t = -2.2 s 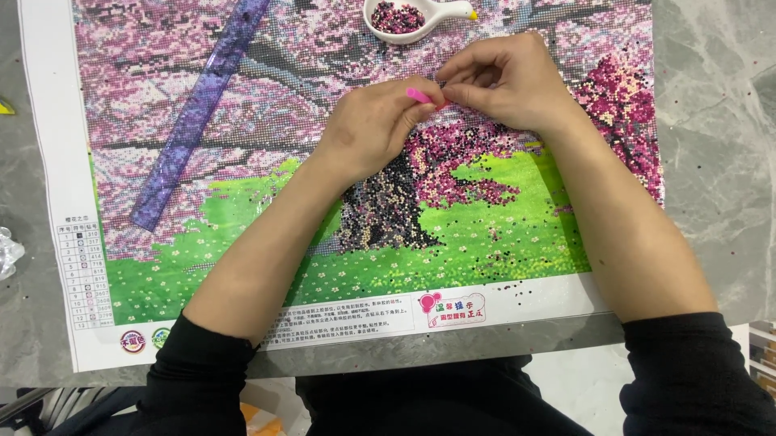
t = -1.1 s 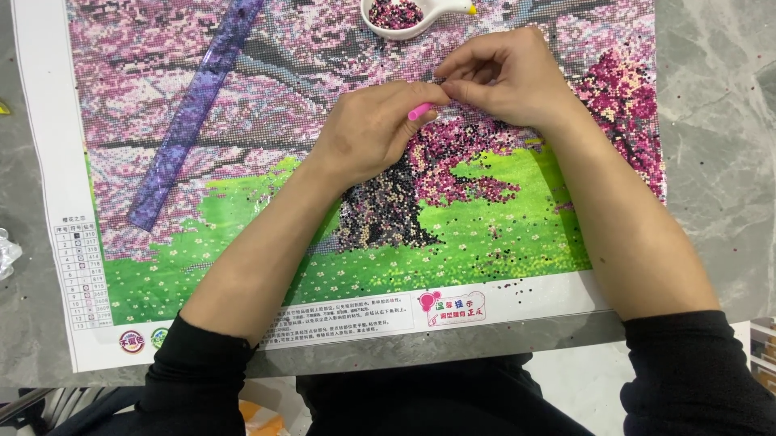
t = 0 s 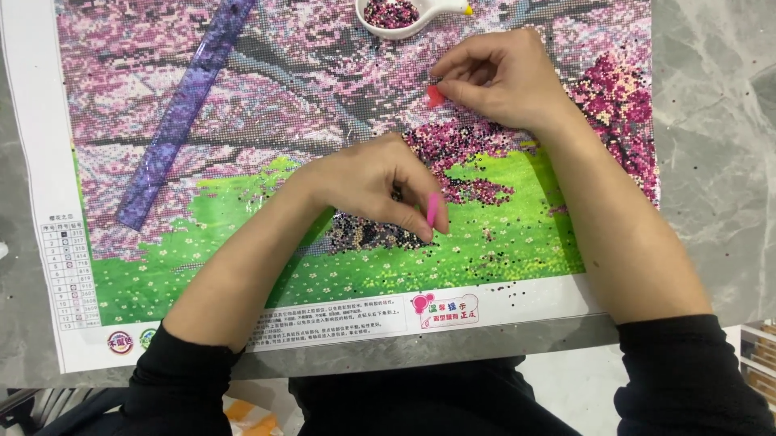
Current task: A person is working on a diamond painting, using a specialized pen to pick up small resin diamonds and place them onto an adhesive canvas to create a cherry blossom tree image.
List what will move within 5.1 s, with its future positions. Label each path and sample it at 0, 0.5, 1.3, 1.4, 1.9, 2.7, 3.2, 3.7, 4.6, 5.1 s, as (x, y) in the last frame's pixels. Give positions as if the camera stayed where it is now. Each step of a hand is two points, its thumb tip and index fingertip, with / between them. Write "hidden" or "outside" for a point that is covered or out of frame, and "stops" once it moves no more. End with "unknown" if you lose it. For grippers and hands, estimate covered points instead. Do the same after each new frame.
pink diamond painting pen: (433, 212) (432, 215) (434, 215) (433, 215) (423, 176) (340, 71) (325, 54) (330, 70) (352, 92) (455, 181)
small red wax square: (435, 96) (435, 96) (438, 86) (439, 86) (439, 84) (440, 78) (440, 83) stops
left hand: (431, 242)/(442, 231) (432, 242)/(445, 233) (430, 242)/(445, 234) (430, 242)/(445, 234) (428, 213)/(439, 203) (367, 76)/(364, 83) (348, 48)/(350, 57) (355, 68)/(356, 72) (383, 105)/(377, 97) (467, 226)/(459, 207)
right hand: (437, 87)/(432, 72) (436, 87)/(433, 73) (438, 77)/(439, 60) (439, 78)/(440, 60) (438, 76)/(438, 61) (446, 68)/(437, 56) (448, 75)/(436, 67) stops

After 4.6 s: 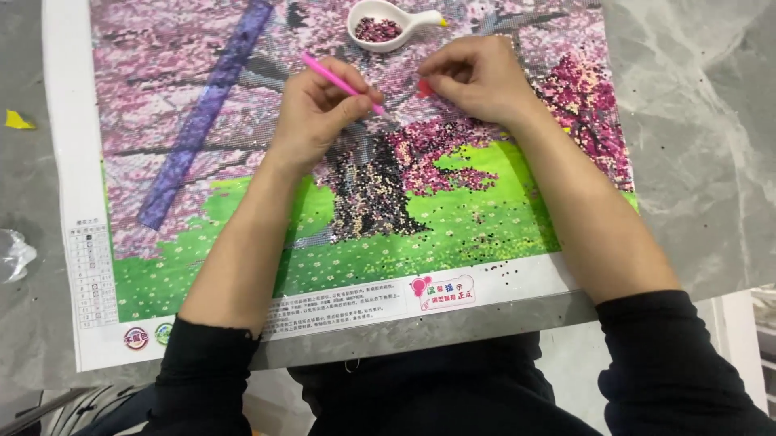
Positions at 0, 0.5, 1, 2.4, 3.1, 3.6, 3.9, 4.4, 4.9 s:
pink diamond painting pen: (346, 87) (440, 160) (441, 169) (440, 181) (433, 168) (408, 134) (405, 133) (400, 140) (396, 132)
left hand: (373, 97)/(367, 89) (454, 200)/(446, 184) (452, 206)/(448, 191) (451, 216)/(447, 203) (448, 208)/(448, 195) (432, 161)/(431, 152) (433, 158)/(431, 153) (433, 177)/(428, 164) (428, 168)/(423, 155)

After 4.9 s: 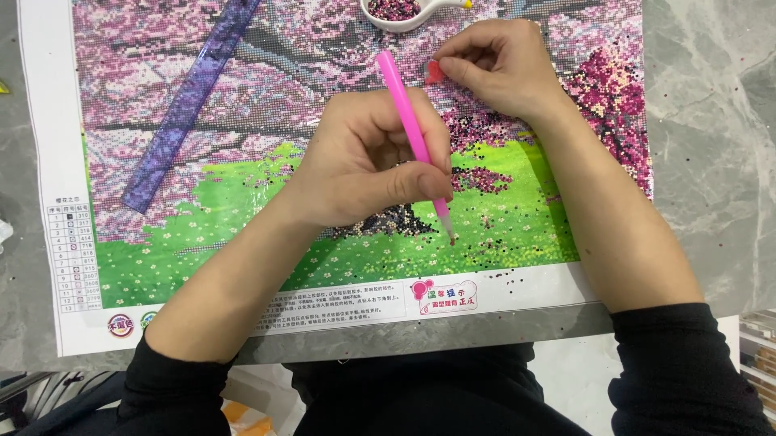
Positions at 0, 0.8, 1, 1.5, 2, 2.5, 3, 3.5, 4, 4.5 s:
pink diamond painting pen: (416, 142) (405, 119) (404, 119) (376, 73) (403, 94) (409, 89) (409, 84) (413, 85) stops
small red wax square: (434, 73) (456, 50) (454, 53) (453, 58) (452, 61) (451, 63) (453, 64) (449, 65) (450, 71) (468, 78)
left hand: (450, 186)/(445, 169) (435, 137)/(429, 143) (433, 137)/(429, 142) (409, 84)/(404, 81) (430, 113)/(430, 100) (434, 109)/(435, 96) (439, 104)/(434, 93) stops
right hand: (436, 63)/(433, 59) (461, 33)/(459, 54) (458, 36)/(457, 54) (456, 40)/(457, 55) (455, 44)/(458, 59) (453, 47)/(456, 61) (455, 47)/(461, 60) (453, 49)/(461, 61) (454, 62)/(460, 54) (472, 63)/(457, 61)

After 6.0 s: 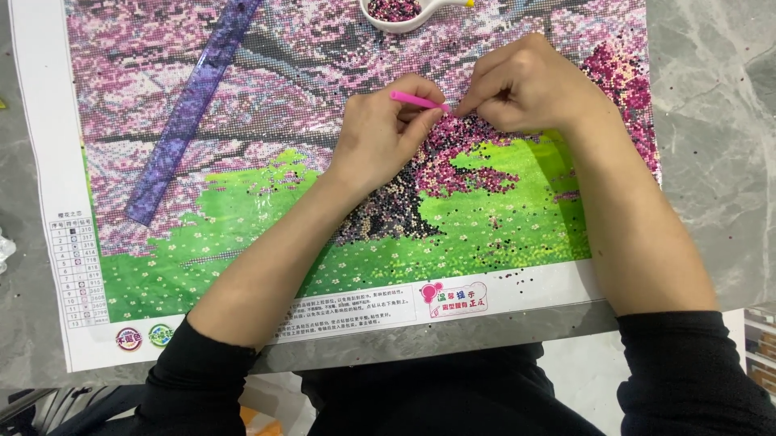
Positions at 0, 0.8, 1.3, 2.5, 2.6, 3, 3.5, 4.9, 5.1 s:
pink diamond painting pen: (420, 102) (403, 86) (402, 83) (407, 88) (405, 87) (407, 88) (407, 88) (421, 99) (420, 101)
left hand: (440, 112)/(443, 106) (432, 103)/(431, 96) (435, 99)/(430, 90) (437, 106)/(432, 97) (435, 107)/(433, 96) (434, 107)/(433, 99) (439, 109)/(434, 100) (446, 112)/(447, 102) (446, 112)/(447, 102)

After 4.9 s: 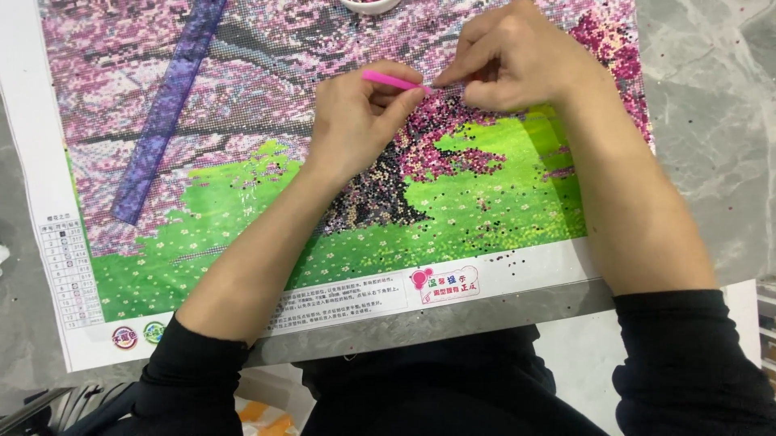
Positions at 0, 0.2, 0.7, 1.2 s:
pink diamond painting pen: (396, 82) (396, 84) (393, 81) (373, 64)
left hand: (423, 94)/(424, 83) (423, 94)/(424, 83) (421, 91)/(422, 83) (409, 78)/(409, 71)
right hand: (468, 83)/(436, 80) (467, 89)/(436, 85) (459, 103)/(443, 97) (470, 94)/(436, 92)

